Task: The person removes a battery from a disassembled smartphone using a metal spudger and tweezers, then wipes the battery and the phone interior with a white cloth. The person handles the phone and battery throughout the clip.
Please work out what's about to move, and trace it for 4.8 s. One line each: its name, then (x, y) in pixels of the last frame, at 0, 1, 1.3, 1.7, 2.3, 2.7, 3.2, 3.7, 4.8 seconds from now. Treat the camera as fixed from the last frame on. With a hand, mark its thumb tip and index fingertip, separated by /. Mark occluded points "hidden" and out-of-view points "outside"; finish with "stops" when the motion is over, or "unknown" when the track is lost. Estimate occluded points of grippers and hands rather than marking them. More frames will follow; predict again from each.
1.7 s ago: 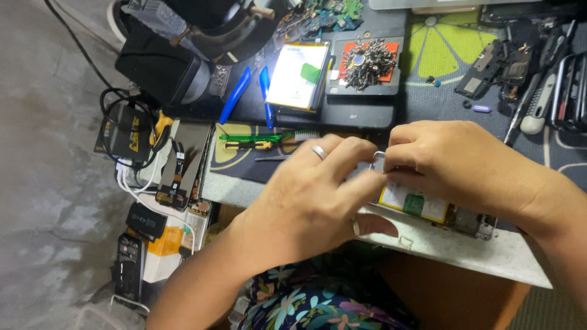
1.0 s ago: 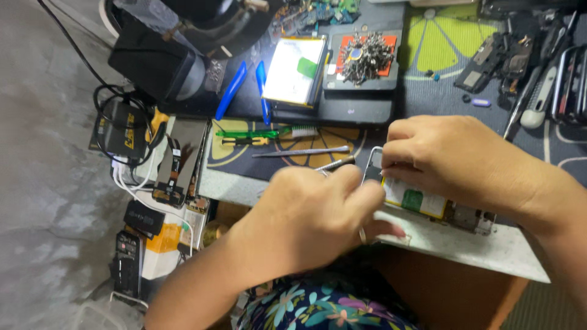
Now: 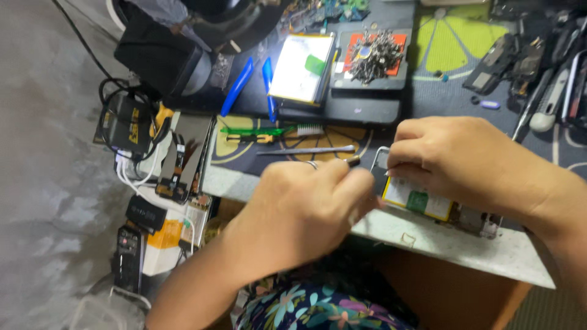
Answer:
red-capped precision screwdriver: hidden (327, 195) (328, 194) (336, 193) (340, 197) (339, 206) hidden hidden hidden
left hand: (366, 198)/(354, 196) (337, 187)/(320, 183) (340, 184)/(322, 181) (345, 185)/(329, 182) (347, 193)/(333, 188) (341, 200)/(333, 197) (361, 218)/(365, 205) (383, 233)/(377, 223) (423, 221)/(396, 191)
right hand: (392, 179)/(393, 165) (407, 186)/(399, 173) (406, 186)/(397, 173) (402, 187)/(397, 174) (399, 188)/(395, 172) (399, 189)/(395, 172) (397, 188)/(396, 172) (402, 187)/(402, 173) (403, 186)/(393, 169)

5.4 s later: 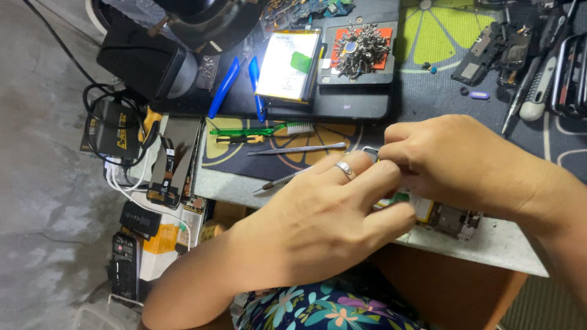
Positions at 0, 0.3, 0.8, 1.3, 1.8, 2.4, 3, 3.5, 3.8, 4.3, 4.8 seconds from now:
red-capped precision screwdriver: hidden hidden hidden hidden (310, 189) (320, 187) (325, 191) (329, 194) (328, 196) (327, 187) (336, 199)
left hand: (381, 229)/(388, 219) (366, 224)/(370, 212) (382, 213)/(346, 194) (344, 213)/(359, 201) (319, 181)/(307, 175) (331, 184)/(318, 178) (329, 191)/(316, 186) (333, 194)/(317, 190) (335, 200)/(317, 196) (335, 191)/(315, 187) (338, 191)/(319, 185)
right hand: (394, 184)/(391, 169) (389, 184)/(388, 170) (389, 184)/(390, 169) (384, 185)/(389, 169) (405, 180)/(390, 166) (399, 181)/(392, 168) (403, 179)/(401, 167) (392, 38)/(397, 25) (362, 37)/(371, 25) (420, 145)/(433, 127) (431, 157)/(420, 143)

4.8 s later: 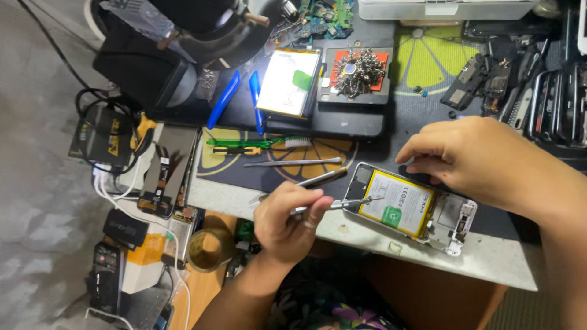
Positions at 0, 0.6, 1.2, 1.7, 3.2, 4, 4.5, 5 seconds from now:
opened smartphone with yellow-edged battery: (409, 207) (409, 207) (409, 207) (409, 207) (403, 224) (401, 224) stops
red-capped precision screwdriver: (328, 205) (374, 148) (506, 61) (452, 98) (406, 145) (405, 146) (405, 146) (386, 173)
metal craft knife: (304, 184) (304, 184) (310, 182) (300, 208) (338, 272) (352, 259) (355, 256) (338, 270)
left hand: (330, 199)/(314, 192) (325, 198)/(288, 154) (302, 188)/(292, 183) (312, 197)/(309, 180) (358, 235)/(356, 220) (370, 231)/(360, 235) (370, 233)/(363, 232) (356, 231)/(354, 220)
right hand: (411, 171)/(402, 159) (400, 166)/(383, 158) (504, 96)/(453, 124) (441, 121)/(422, 124) (395, 155)/(397, 167) (400, 157)/(395, 164) (395, 155)/(393, 164) (384, 188)/(374, 171)

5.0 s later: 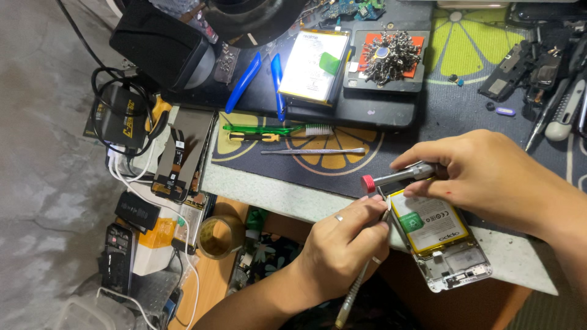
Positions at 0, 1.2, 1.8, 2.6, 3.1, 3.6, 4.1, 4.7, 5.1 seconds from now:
red-capped precision screwdriver: (417, 171) (412, 171) (412, 173) (412, 166) (442, 139) (445, 137) (437, 143) (437, 146) (443, 146)
metal craft knife: (362, 273) (364, 271) (376, 258) (333, 272) (349, 170) (346, 165) (308, 180) stops
black phone speaker module: (394, 187) (394, 187) (394, 187) (421, 180) (444, 168) (443, 166) (438, 169) (421, 175) (415, 178)
left hand: (385, 235)/(385, 223) (386, 229)/(387, 217) (397, 236)/(388, 238) (372, 240)/(356, 224) (335, 178)/(335, 160) (339, 177)/(334, 161) (411, 166)/(401, 161) (396, 161)/(382, 166) (391, 158)/(377, 166)
right hand: (416, 188)/(404, 169) (410, 190)/(398, 174) (416, 188)/(400, 167) (414, 179)/(403, 164) (424, 149)/(426, 167) (427, 151)/(429, 165) (423, 155)/(416, 165) (421, 165)/(421, 174) (426, 164)/(427, 173)

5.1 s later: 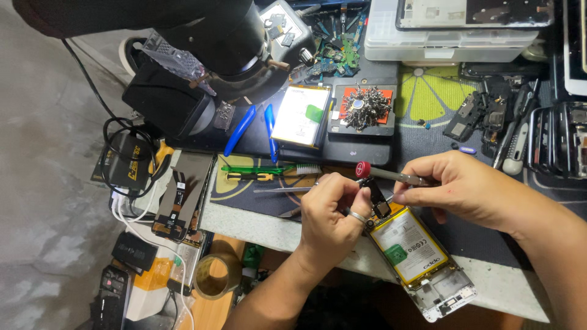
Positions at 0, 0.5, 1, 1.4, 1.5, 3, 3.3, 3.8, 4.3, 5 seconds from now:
opened smartphone with yellow-edged battery: (415, 257) (415, 257) (423, 261) (436, 262) (437, 262) (420, 224) stops
red-capped precision screwdriver: (409, 180) (407, 182) (401, 193) (396, 205) (397, 205) (505, 111) (526, 95) (510, 103) (511, 99) (527, 93)
black phone speaker module: (376, 198) (331, 182) (451, 156) (546, 78) (544, 79) hidden hidden hidden hidden hidden
left hand: (367, 190)/(355, 196) (320, 188)/(312, 188) (450, 159)/(458, 145) (509, 105)/(521, 96) (505, 107)/(517, 101) (396, 249)/(386, 243) (366, 225)/(357, 218) (357, 220)/(352, 207) (351, 212)/(344, 207) (346, 211)/(336, 207)
right hand: (397, 195)/(399, 204) (395, 197)/(396, 204) (391, 215)/(402, 197) (398, 215)/(397, 203) (397, 215)/(398, 204) (490, 111)/(477, 137) (531, 101)/(493, 133) (513, 111)/(476, 127) (513, 105)/(487, 118) (531, 97)/(496, 114)

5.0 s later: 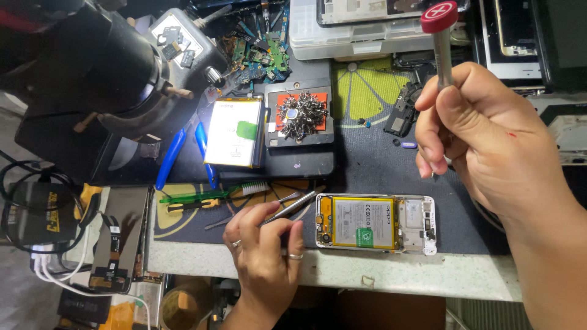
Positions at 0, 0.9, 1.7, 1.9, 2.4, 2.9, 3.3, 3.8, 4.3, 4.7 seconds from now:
opened smartphone with yellow-edged battery: (375, 224) (375, 224) (377, 221) (379, 221) (387, 223) (387, 223) (385, 224) (370, 219) stops
red-capped precision screwdriver: (446, 84) (400, 131) (385, 159) (387, 160) (384, 163) (384, 163) (382, 163) (364, 167) (414, 112) (430, 96)
left hand: (300, 223)/(290, 221) (302, 231)/(294, 230) (308, 238)/(310, 226) (308, 240)/(307, 225) (308, 237)/(296, 229) (306, 236)/(296, 229) (312, 239)/(303, 231) (327, 247)/(319, 232) (332, 245)/(325, 227) (333, 245)/(328, 230)
right hand: (449, 89)/(423, 107) (404, 137)/(395, 146) (388, 168)/(382, 175) (389, 168)/(383, 176) (388, 170)/(382, 178) (387, 170)/(384, 176) (379, 168)/(378, 174) (362, 190)/(366, 179) (395, 135)/(403, 135) (415, 109)/(418, 122)

